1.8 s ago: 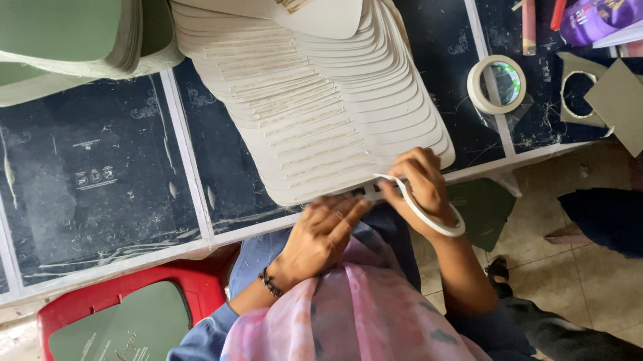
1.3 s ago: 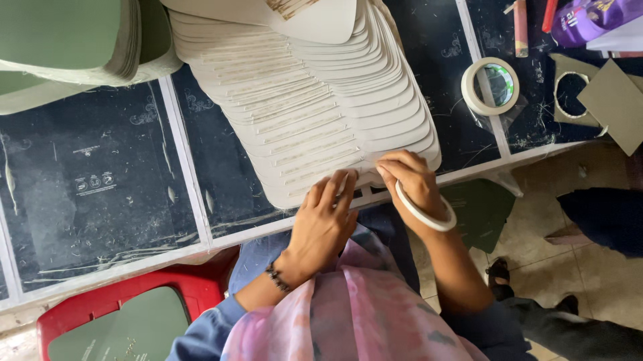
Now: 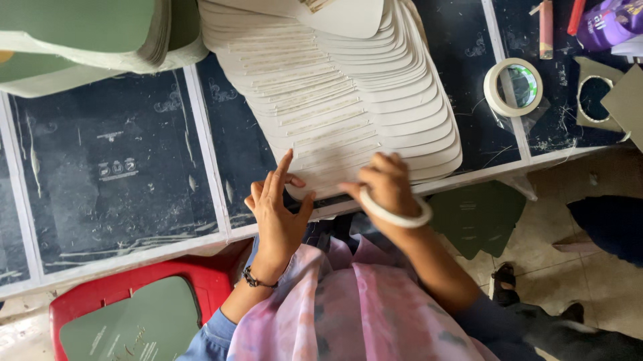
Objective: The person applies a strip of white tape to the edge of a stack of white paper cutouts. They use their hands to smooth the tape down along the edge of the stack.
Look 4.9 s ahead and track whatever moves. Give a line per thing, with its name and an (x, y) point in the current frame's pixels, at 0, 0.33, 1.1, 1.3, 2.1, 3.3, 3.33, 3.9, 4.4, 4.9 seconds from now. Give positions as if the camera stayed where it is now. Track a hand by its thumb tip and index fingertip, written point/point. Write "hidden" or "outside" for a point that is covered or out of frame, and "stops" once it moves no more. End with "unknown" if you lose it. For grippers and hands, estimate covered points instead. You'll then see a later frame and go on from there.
thin white tape roll: (396, 206) (441, 194) (438, 199) (452, 204) (408, 205) (437, 196) (440, 197) (445, 194) (446, 221) (387, 207)
left hand: (313, 200)/(288, 153) (318, 195)/(311, 171) (361, 215)/(376, 195) (376, 209)/(380, 175) (295, 187)/(290, 154) (373, 202)/(390, 180) (373, 205)/(392, 183) (366, 203)/(375, 184) (368, 191)/(383, 165) (291, 193)/(287, 161)
right hand: (341, 185)/(365, 192) (386, 170)/(406, 175) (404, 158)/(401, 167) (402, 168)/(398, 167) (348, 185)/(354, 199) (382, 175)/(406, 174) (384, 176)/(407, 175) (395, 166)/(397, 164) (430, 177)/(418, 189) (332, 183)/(343, 201)

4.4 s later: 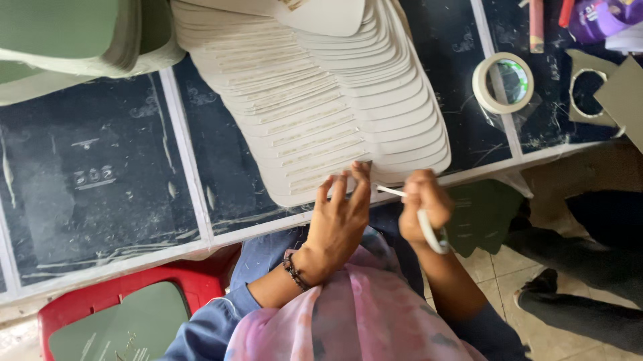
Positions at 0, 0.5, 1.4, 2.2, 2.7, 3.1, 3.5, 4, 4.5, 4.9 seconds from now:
thin white tape roll: (432, 225) (370, 211) (420, 200) (438, 202) (426, 220) (380, 212) (364, 212) (425, 199) (432, 210) (436, 208)
left hand: (352, 195)/(366, 167) (272, 199)/(266, 166) (325, 209)/(334, 190) (358, 210)/(363, 183) (355, 195)/(366, 169) (275, 199)/(270, 167) (298, 204)/(273, 162) (302, 203)/(305, 191) (343, 223)/(361, 200) (365, 209)/(363, 175)
right hand: (414, 179)/(403, 191) (314, 187)/(326, 205) (365, 173)/(386, 178) (387, 166)/(382, 167) (403, 177)/(398, 197) (323, 190)/(334, 205) (310, 183)/(332, 197) (369, 173)/(394, 179) (393, 173)/(393, 183) (388, 170)/(385, 173)

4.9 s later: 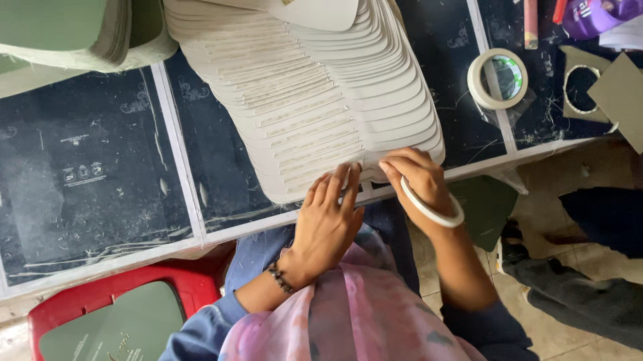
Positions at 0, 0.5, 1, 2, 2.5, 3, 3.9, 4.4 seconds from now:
thin white tape roll: (432, 202) (433, 213) (365, 206) (428, 202) (424, 197) (422, 224) (379, 202) (417, 196)
left hand: (360, 203)/(358, 169) (347, 194)/(361, 163) (285, 197)/(270, 160) (353, 217)/(370, 195) (342, 205)/(353, 179) (353, 189)/(359, 165) (290, 199)/(254, 155) (323, 200)/(329, 191)
right hand: (384, 164)/(381, 167) (400, 168)/(398, 182) (308, 182)/(322, 199) (374, 175)/(389, 175) (373, 164)/(373, 162) (405, 181)/(396, 199) (320, 179)/(345, 190) (361, 168)/(387, 175)

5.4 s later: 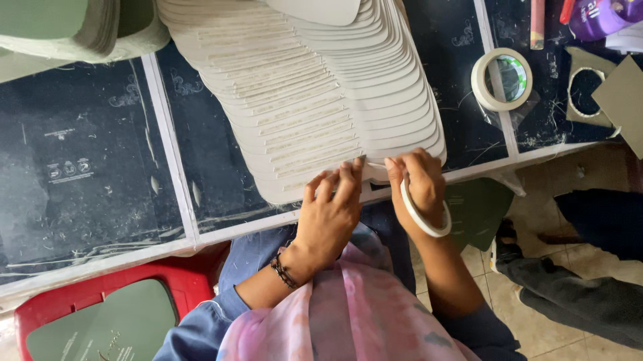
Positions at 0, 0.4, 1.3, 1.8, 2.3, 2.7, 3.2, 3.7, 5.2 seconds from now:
thin white tape roll: (426, 208) (415, 206) (428, 194) (431, 208) (431, 202) (420, 222) (372, 208) (419, 195) (418, 215)
left hand: (355, 197)/(358, 164) (326, 197)/(324, 157) (290, 196)/(278, 169) (347, 227)/(366, 205) (345, 204)/(354, 179) (345, 194)/(358, 168) (264, 196)/(256, 163) (288, 199)/(263, 160) (348, 194)/(359, 167)
right hand: (388, 158)/(397, 164) (358, 177)/(361, 191) (367, 168)/(387, 176) (380, 179)/(390, 178) (381, 163)/(375, 163) (390, 178)/(393, 191) (314, 183)/(325, 201) (363, 168)/(377, 177) (388, 169)/(394, 184)

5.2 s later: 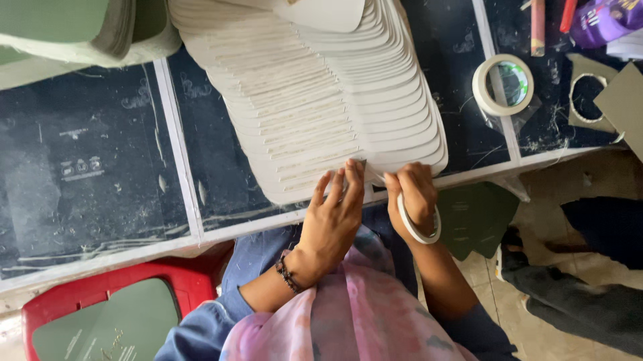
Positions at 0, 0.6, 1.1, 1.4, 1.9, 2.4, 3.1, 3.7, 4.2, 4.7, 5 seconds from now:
thin white tape roll: (419, 216) (369, 207) (379, 206) (423, 196) (429, 210) (429, 203) (440, 224) (363, 209) (429, 193) (428, 206) (421, 206)
left hand: (350, 195)/(360, 168) (274, 197)/(266, 167) (292, 203)/(266, 159) (294, 200)/(282, 175) (349, 228)/(365, 204) (348, 206)/(356, 176) (343, 196)/(360, 170) (287, 202)/(261, 161) (293, 200)/(276, 171) (349, 225)/(366, 204) (333, 223)/(351, 204)
right hand: (389, 170)/(395, 185) (311, 179)/(324, 198) (321, 180)/(345, 191) (365, 169)/(387, 178) (376, 183)/(392, 181) (383, 169)/(376, 167) (414, 172)/(408, 185) (305, 183)/(318, 202) (369, 171)/(389, 181) (368, 184)/(389, 180) (387, 166)/(384, 176)

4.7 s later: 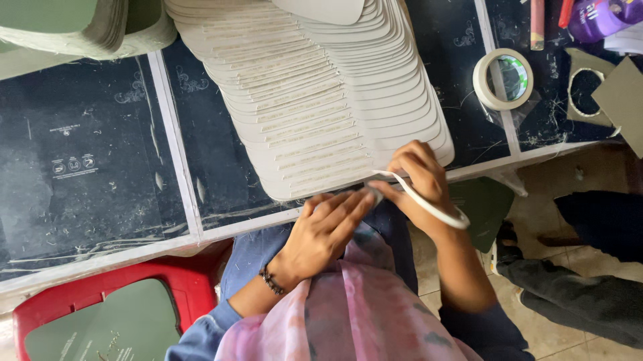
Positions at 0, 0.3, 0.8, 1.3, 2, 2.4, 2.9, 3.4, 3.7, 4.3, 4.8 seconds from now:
thin white tape roll: (433, 202) (426, 202) (432, 204) (410, 208) (402, 200) (425, 196) (430, 211) (439, 206) (428, 227) (373, 205) (417, 195)
left hand: (353, 222)/(371, 200) (336, 219)/(354, 200) (360, 204)/(365, 167) (289, 192)/(305, 172) (294, 198)/(266, 157) (312, 201)/(321, 188) (334, 218)/(353, 200) (363, 203)/(362, 166) (348, 192)/(361, 162) (279, 198)/(266, 156) (294, 201)/(272, 157)
right hand: (372, 179)/(393, 176) (391, 161)/(388, 171) (386, 161)/(399, 163) (348, 185)/(354, 202) (344, 177)/(363, 185) (367, 168)/(392, 173) (398, 165)/(392, 176) (396, 161)/(399, 141) (413, 180)/(401, 196) (315, 178)/(326, 197) (362, 168)/(378, 179)

